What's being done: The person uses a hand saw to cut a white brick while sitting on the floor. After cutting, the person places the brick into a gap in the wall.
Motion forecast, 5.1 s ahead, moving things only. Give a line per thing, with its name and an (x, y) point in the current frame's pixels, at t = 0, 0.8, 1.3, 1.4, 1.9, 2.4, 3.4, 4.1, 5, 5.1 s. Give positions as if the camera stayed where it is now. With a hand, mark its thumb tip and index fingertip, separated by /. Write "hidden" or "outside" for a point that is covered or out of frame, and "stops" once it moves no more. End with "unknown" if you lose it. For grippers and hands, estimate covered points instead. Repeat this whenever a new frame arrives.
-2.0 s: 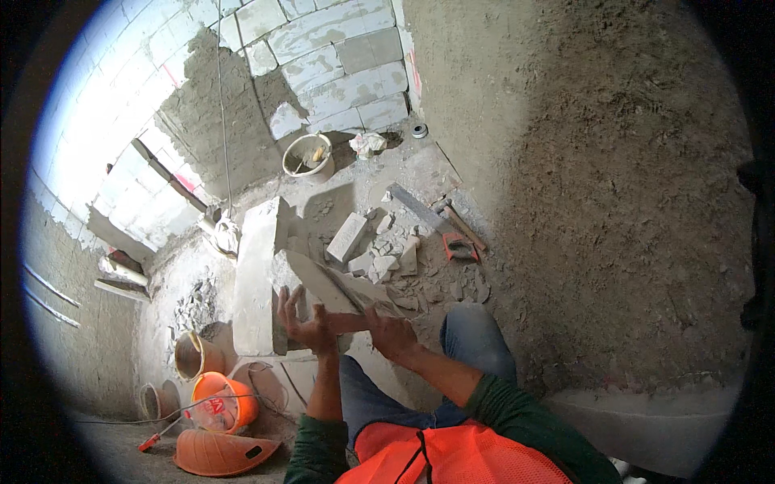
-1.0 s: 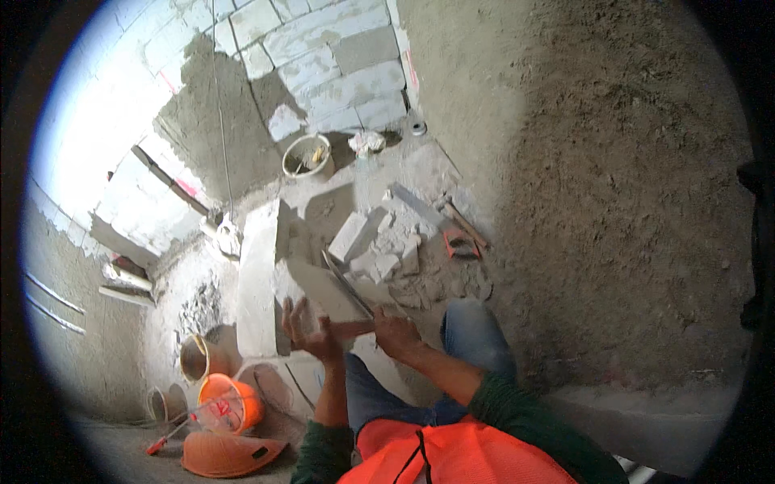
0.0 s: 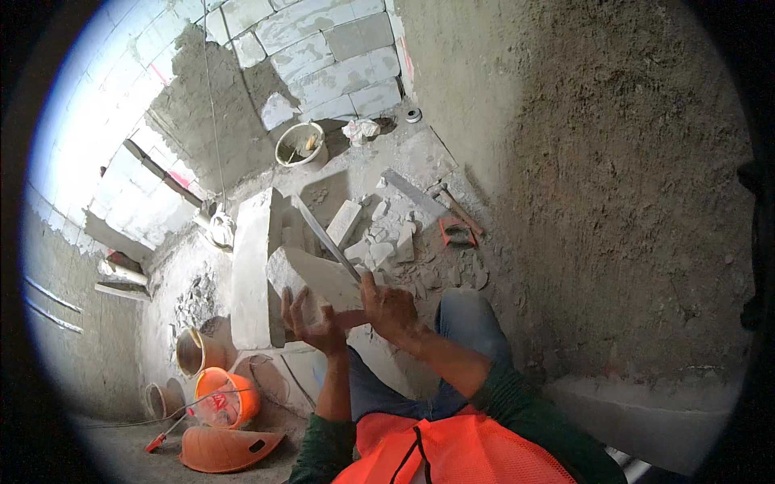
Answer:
long steel machete: (334, 246) (352, 274) (340, 252) (328, 224) (352, 261) (342, 249) (358, 287) (354, 275) (347, 269) (346, 268)
right hand: (371, 299)/(369, 273) (378, 304)/(383, 292) (373, 298)/(375, 280) (370, 294)/(372, 278) (370, 297)/(375, 285) (374, 297)/(379, 286) (383, 319)/(382, 297) (389, 309)/(388, 292) (387, 308)/(372, 279) (387, 305)/(371, 276)

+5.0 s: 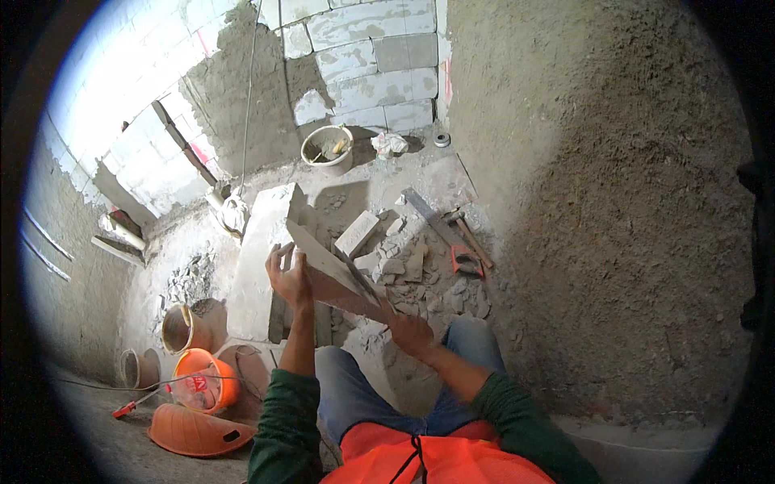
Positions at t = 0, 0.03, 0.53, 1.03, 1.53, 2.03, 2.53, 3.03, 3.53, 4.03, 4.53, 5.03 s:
white concrete block: (332, 277) (332, 277) (330, 275) (329, 276) (329, 274) (328, 271) (335, 278) (336, 295) stops
long steel machete: (361, 278) (361, 277) (359, 271) (356, 268) (346, 252) (350, 242) (370, 279) (363, 293) (365, 276) (357, 241) (353, 227) (372, 223)
left hand: (299, 250)/(290, 245) (299, 250)/(290, 245) (296, 249)/(288, 244) (295, 250)/(288, 245) (296, 249)/(288, 244) (296, 245)/(287, 241) (299, 256)/(290, 251) (339, 310)/(315, 299) (341, 310)/(317, 298) (343, 315)/(319, 302) (344, 314)/(320, 303) (320, 297)/(301, 291)
right hand: (394, 323)/(384, 293) (394, 321)/(385, 290) (391, 318)/(383, 285) (388, 314)/(375, 280) (384, 305)/(372, 276) (384, 304)/(379, 270) (396, 322)/(388, 291) (391, 327)/(380, 300) (392, 320)/(384, 291) (389, 309)/(383, 277) (388, 310)/(386, 280) (392, 298)/(398, 264)

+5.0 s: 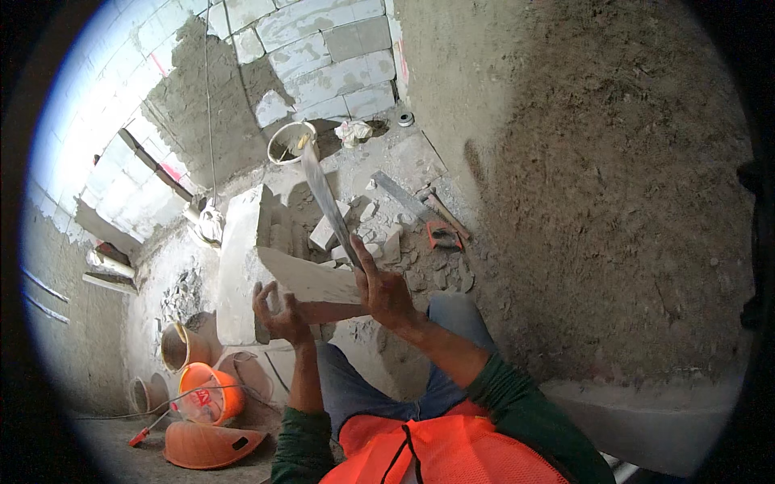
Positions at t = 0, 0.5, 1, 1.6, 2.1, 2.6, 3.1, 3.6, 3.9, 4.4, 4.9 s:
white concrete block: (312, 288) (304, 305) (302, 287) (303, 270) (304, 267) (298, 262) stops
long steel machete: (332, 211) (314, 230) (309, 225) (325, 246) (338, 274) (330, 268) (330, 256) (331, 266) (343, 258) (342, 255) (335, 276)
left hand: (291, 290)/(275, 288) (308, 328)/(286, 319) (279, 286)/(265, 286) (260, 242)/(252, 244) (253, 232)/(250, 234) (245, 226)/(244, 232) stops
right hand: (362, 281)/(363, 247) (365, 299)/(351, 269) (363, 292)/(353, 265) (369, 296)/(358, 273) (364, 294)/(355, 273) (367, 298)/(357, 276) (352, 282)/(356, 263) (363, 298)/(366, 282) (360, 294)/(367, 281) (364, 299)/(364, 281) (362, 300)/(367, 293)

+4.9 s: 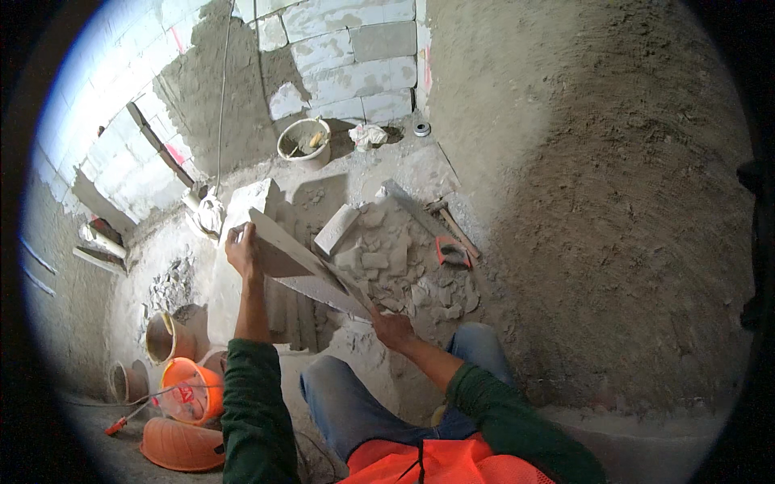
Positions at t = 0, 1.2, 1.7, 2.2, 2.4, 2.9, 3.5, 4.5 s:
white concrete block: (303, 269) (305, 268) (304, 309) (305, 317) (309, 315) (310, 314) (309, 311) (311, 304)
long steel machete: (341, 284) (345, 233) (334, 272) (323, 252) (326, 277) (353, 301) (348, 283) (338, 251)
left hand: (249, 223)/(247, 228) (256, 231)/(254, 235) (274, 315)/(259, 309) (292, 337)/(274, 328) (300, 332)/(280, 325) (307, 326)/(283, 321) (310, 328)/(286, 321) (302, 315)/(280, 312)
right hand: (368, 313)/(374, 306) (368, 291)/(377, 273) (363, 318)/(367, 305) (358, 305)/(365, 300) (361, 316)/(364, 302) (376, 327)/(377, 315) (377, 313)/(381, 303) (378, 309)/(380, 298)

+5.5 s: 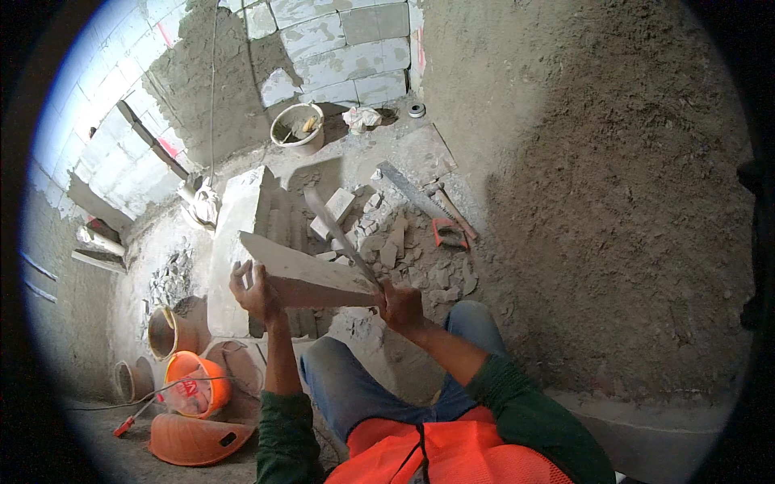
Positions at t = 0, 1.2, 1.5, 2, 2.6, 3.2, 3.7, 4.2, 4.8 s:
long steel machete: (345, 242) (346, 242) (358, 275) (355, 267) (350, 247) (358, 279) (347, 264) (348, 247) (382, 286)
left hand: (257, 265)/(249, 265) (248, 245)/(243, 248) (245, 242)/(242, 244) (242, 245)/(239, 249) (237, 248)/(237, 254) (240, 247)/(237, 253) (244, 245)/(240, 252) (246, 247)/(242, 253) (252, 263)/(233, 260)
right hand: (381, 298)/(383, 285) (380, 297)/(382, 283) (382, 308)/(386, 301) (378, 297)/(384, 295) (377, 298)/(381, 289) (380, 304)/(386, 297) (380, 302)/(381, 296) (383, 296)/(388, 296) (409, 305)/(413, 305)

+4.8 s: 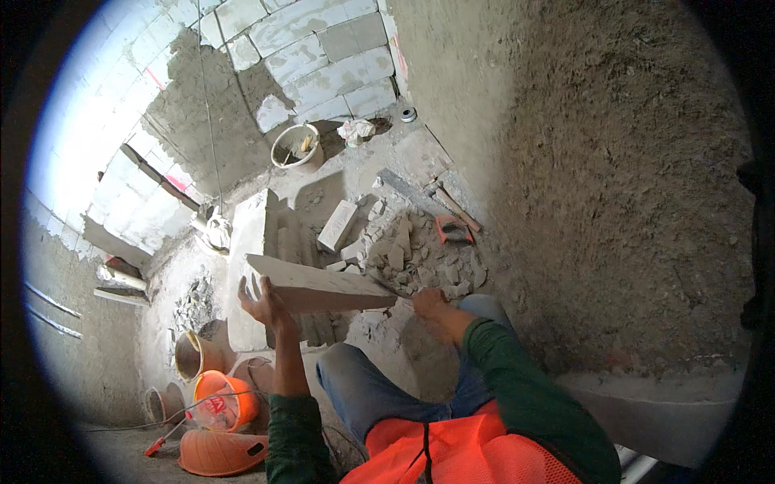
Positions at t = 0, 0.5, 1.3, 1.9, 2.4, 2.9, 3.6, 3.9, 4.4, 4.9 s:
white concrete block: (317, 288) (313, 314) (327, 315) (299, 230) (143, 66) outside outside outside outside outside
long steel machete: (391, 288) (455, 296) (455, 288) hidden hidden hidden hidden hidden hidden hidden
left hand: (261, 277)/(244, 277) (256, 330)/(248, 322) (312, 324)/(286, 349) (259, 255)/(288, 276) (138, 133)/(143, 151) (176, 15)/(175, 36) outside outside outside outside
right hand: (420, 304)/(424, 303) (475, 309)/(479, 305) (456, 321)/(456, 310) (288, 277)/(285, 191) (135, 11)/outside outside (315, 13)/(323, 15) (321, 13)/(330, 20) (312, 20)/(319, 28) (316, 19)/(321, 23)

